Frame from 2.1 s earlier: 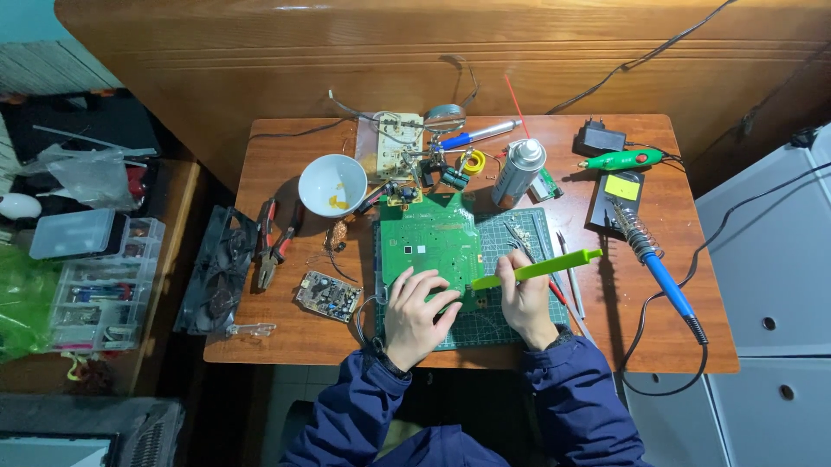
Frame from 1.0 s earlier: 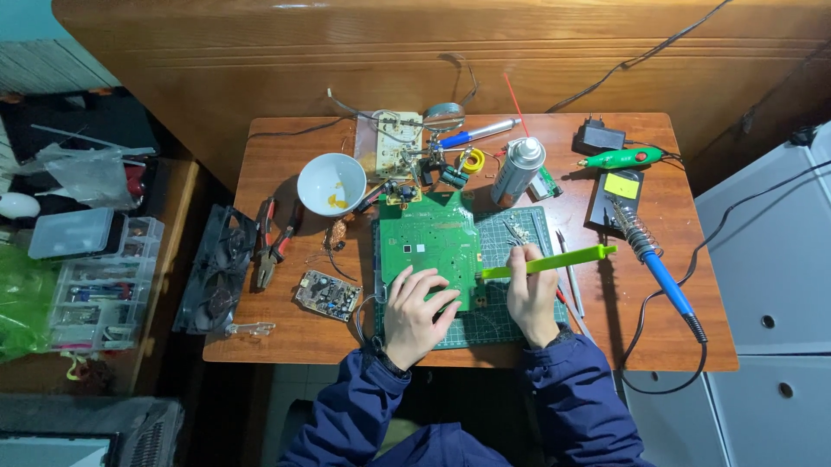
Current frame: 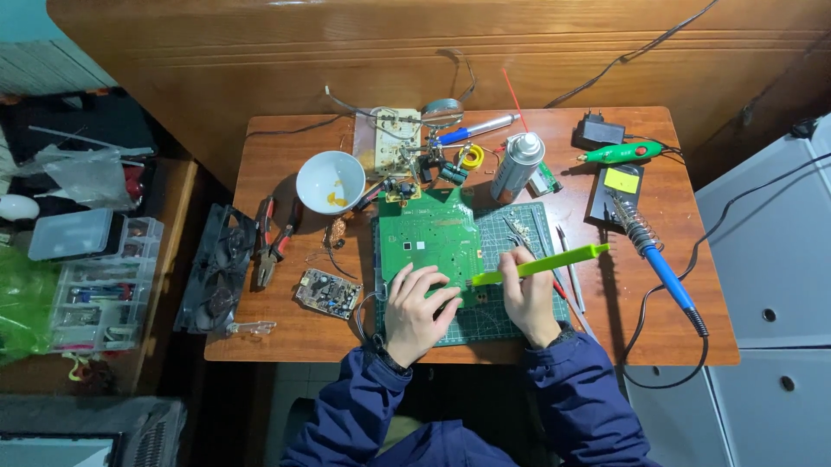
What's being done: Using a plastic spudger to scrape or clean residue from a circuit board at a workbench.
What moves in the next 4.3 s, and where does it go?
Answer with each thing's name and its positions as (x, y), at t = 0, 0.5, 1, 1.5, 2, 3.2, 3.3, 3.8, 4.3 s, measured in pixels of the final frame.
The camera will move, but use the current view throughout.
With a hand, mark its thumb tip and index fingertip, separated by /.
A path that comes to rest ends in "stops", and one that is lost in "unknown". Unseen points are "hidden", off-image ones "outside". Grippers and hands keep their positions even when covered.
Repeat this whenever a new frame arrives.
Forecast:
lime green plastic spudger: (540, 265) (550, 271) (544, 280) (549, 277) (541, 277) (544, 277) (549, 276) (539, 278) (550, 278)

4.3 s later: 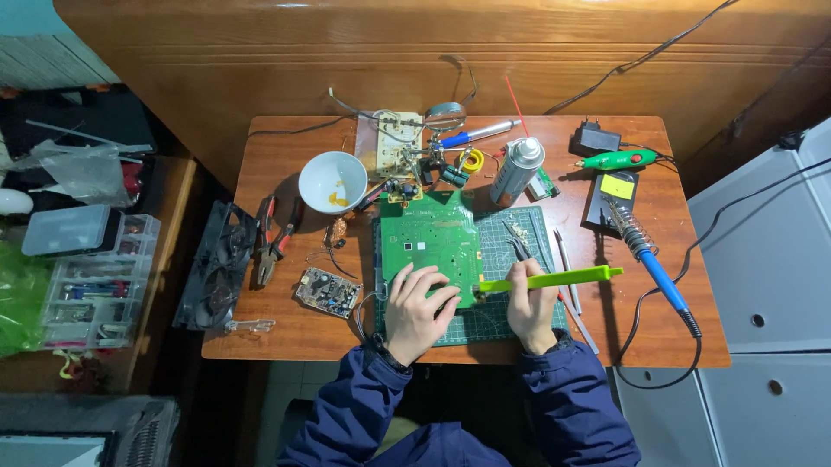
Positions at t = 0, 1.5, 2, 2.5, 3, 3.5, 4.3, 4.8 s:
lime green plastic spudger: (549, 279) (539, 283) (550, 280) (540, 283) (551, 289) (550, 291) (552, 296) (567, 294)
left hand: (459, 296)/(455, 293) (459, 298)/(455, 294) (458, 299)/(454, 295) (459, 300)/(455, 289) (458, 300)/(454, 294) (458, 302)/(454, 296) (461, 328)/(463, 302) (424, 315)/(411, 269)
right hand: (521, 262)/(507, 281) (506, 270)/(498, 289) (518, 265)/(508, 284) (506, 269)/(499, 286) (521, 271)/(509, 291) (519, 273)/(508, 291) (516, 277)/(507, 291) (528, 277)/(515, 293)

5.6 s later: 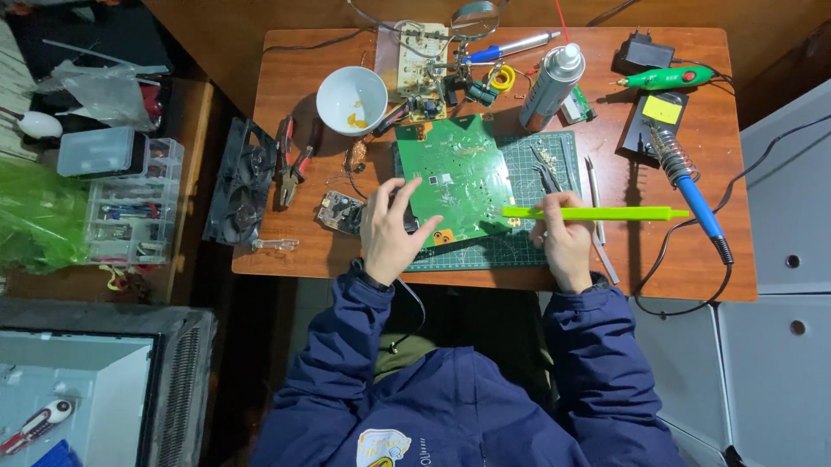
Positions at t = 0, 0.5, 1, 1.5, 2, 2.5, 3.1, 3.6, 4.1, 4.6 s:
lime green plastic spudger: (595, 213) (561, 235) (532, 231) (538, 236) (567, 238) (570, 207) (543, 174) (520, 164) (555, 172) (620, 187)
large green circuit board: (456, 179) (455, 179) (453, 178) (454, 183) (466, 196) (471, 204) (464, 197) (454, 196) stops
left hand: (441, 218)/(419, 181) (432, 198)/(412, 162) (423, 193)/(404, 161) (420, 197)/(417, 180) (442, 226)/(427, 192) (451, 244)/(423, 198) (457, 250)/(441, 212) (453, 249)/(449, 229) (473, 246)/(469, 245) (501, 250)/(495, 237)
right hand: (553, 194)/(537, 205) (533, 203)/(527, 201) (509, 215)/(514, 206) (507, 219)/(514, 212) (535, 212)/(536, 214) (542, 186)/(540, 187) (522, 158)/(519, 152) (500, 151)/(497, 144) (540, 149)/(536, 133) (583, 167)/(565, 167)

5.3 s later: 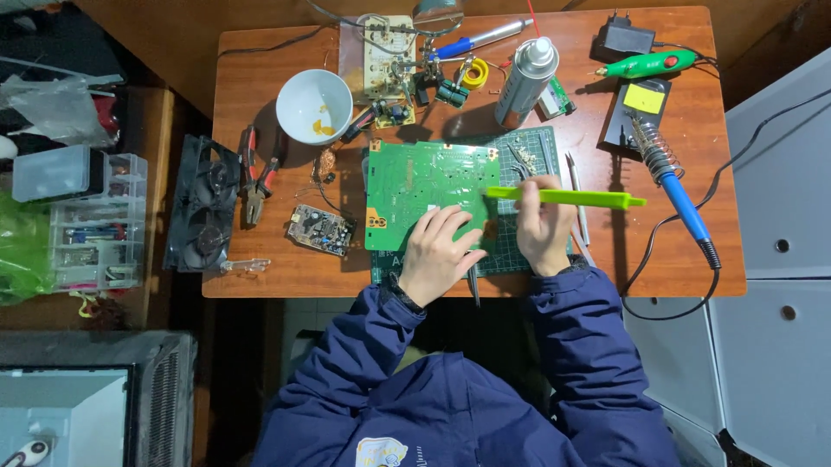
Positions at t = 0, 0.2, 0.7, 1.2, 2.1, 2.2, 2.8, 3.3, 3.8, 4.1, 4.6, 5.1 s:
lime green plastic spudger: (565, 197) (552, 200) (540, 205) (545, 202) (534, 204) (537, 200) (540, 200) (536, 198) (540, 197) (542, 192) (542, 184) (540, 184)
left hand: (485, 250)/(476, 235) (468, 238)/(473, 234) (472, 233)/(455, 197) (474, 232)/(460, 207) (470, 232)/(459, 203) (475, 231)/(460, 202) (474, 233)/(461, 199) (473, 232)/(460, 202) (473, 233)/(462, 202) (473, 233)/(463, 202) (471, 229)/(463, 201) (473, 226)/(463, 200)
right hand: (533, 181)/(520, 185) (516, 185)/(503, 188) (503, 191)/(494, 186) (508, 187)/(500, 185) (493, 193)/(488, 184) (497, 189)/(493, 180) (502, 185)/(494, 178) (496, 187)/(487, 181) (499, 185)/(489, 181) (502, 181)/(490, 181) (503, 173)/(489, 177) (501, 173)/(488, 175)

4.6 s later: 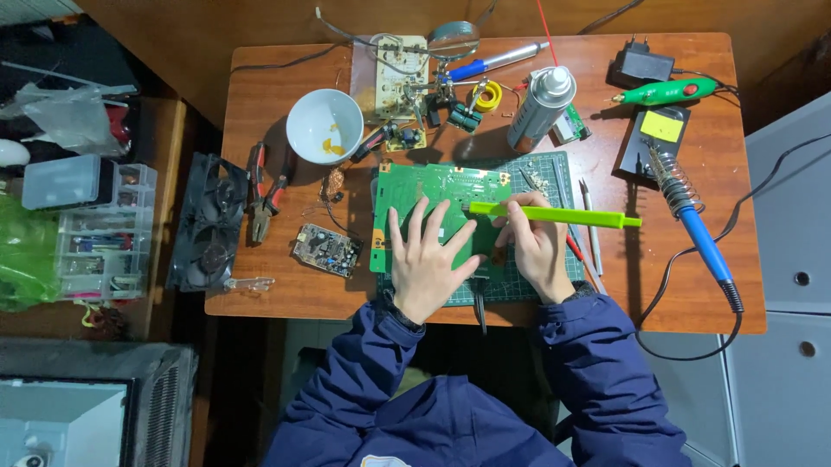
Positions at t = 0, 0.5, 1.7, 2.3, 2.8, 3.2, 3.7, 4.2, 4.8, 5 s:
right hand: (514, 203)/(499, 206) (512, 203)/(499, 204) (516, 204)/(503, 205) (521, 203)/(506, 207) (519, 203)/(506, 206) (521, 206)/(507, 208) (523, 204)/(509, 209) (524, 203)/(508, 210) (529, 203)/(513, 212) (531, 202)/(515, 211)

